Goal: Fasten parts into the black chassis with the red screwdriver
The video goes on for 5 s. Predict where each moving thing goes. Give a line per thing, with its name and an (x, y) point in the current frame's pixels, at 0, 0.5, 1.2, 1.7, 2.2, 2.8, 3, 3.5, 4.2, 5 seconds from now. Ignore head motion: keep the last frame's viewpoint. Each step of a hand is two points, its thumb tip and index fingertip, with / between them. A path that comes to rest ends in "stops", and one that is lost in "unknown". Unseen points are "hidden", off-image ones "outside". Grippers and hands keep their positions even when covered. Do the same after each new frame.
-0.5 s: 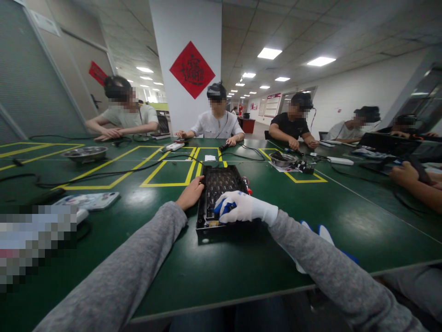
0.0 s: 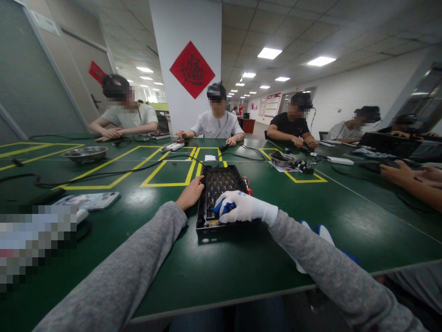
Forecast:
red and black screwdriver: (248, 187) (248, 187) (248, 187) (248, 187) (248, 187) (248, 187) (248, 187) (248, 186) (254, 160) (245, 177)
right hand: (223, 221)/(222, 218) (223, 222)/(220, 216) (223, 221)/(221, 217) (223, 221)/(221, 217) (222, 222)/(222, 219) (227, 188)/(218, 202) (236, 172)/(225, 175) (246, 186)/(252, 187) (253, 156)/(252, 159) (240, 178)/(241, 176)

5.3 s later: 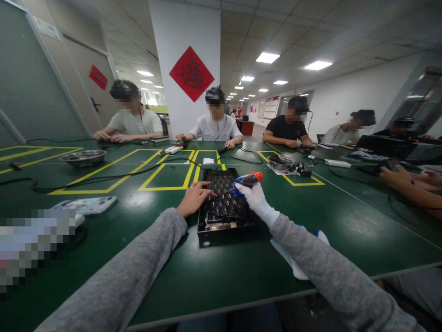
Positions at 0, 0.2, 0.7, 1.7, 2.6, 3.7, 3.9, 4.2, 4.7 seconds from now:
red and black screwdriver: (242, 183) (241, 183) (240, 184) (241, 185) (235, 192) (237, 182) (231, 176) (228, 177) (226, 179)
left hand: (209, 191)/(215, 195) (209, 191)/(215, 195) (209, 191)/(215, 196) (204, 195)/(211, 205) (206, 210)/(209, 225) (216, 207)/(213, 211) (214, 203)/(214, 212) (216, 206)/(218, 211) (216, 211)/(217, 213)
right hand: (236, 184)/(238, 181) (236, 185)/(237, 182) (234, 186)/(236, 182) (244, 177)/(239, 182) (237, 183)/(233, 186) (241, 172)/(234, 178) (232, 170)/(225, 170) (231, 175)/(222, 174) (228, 180)/(223, 182)

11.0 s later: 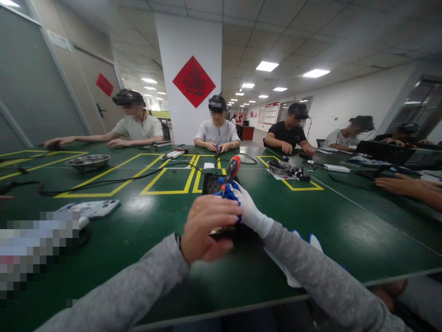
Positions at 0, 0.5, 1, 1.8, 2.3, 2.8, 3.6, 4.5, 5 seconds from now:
left hand: (234, 243)/(226, 232) (220, 214)/(218, 218) (218, 214)/(217, 217) (218, 211)/(216, 214) (219, 211)/(217, 213) (218, 207)/(219, 210) (218, 211)/(218, 212) stops

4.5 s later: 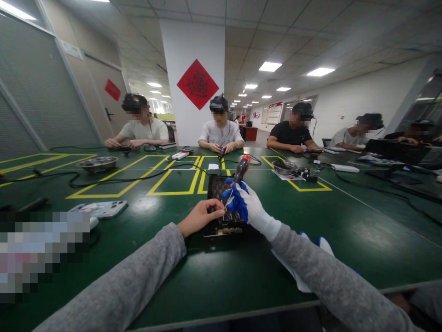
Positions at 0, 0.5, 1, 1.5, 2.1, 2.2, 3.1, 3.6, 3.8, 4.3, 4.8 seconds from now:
left hand: (226, 212)/(224, 212) (225, 212)/(227, 213) (224, 210)/(225, 216) (223, 209)/(225, 216) (223, 209)/(227, 214) (224, 210)/(226, 212) (223, 212)/(224, 219) (222, 212)/(222, 222) (224, 217)/(224, 217) stops

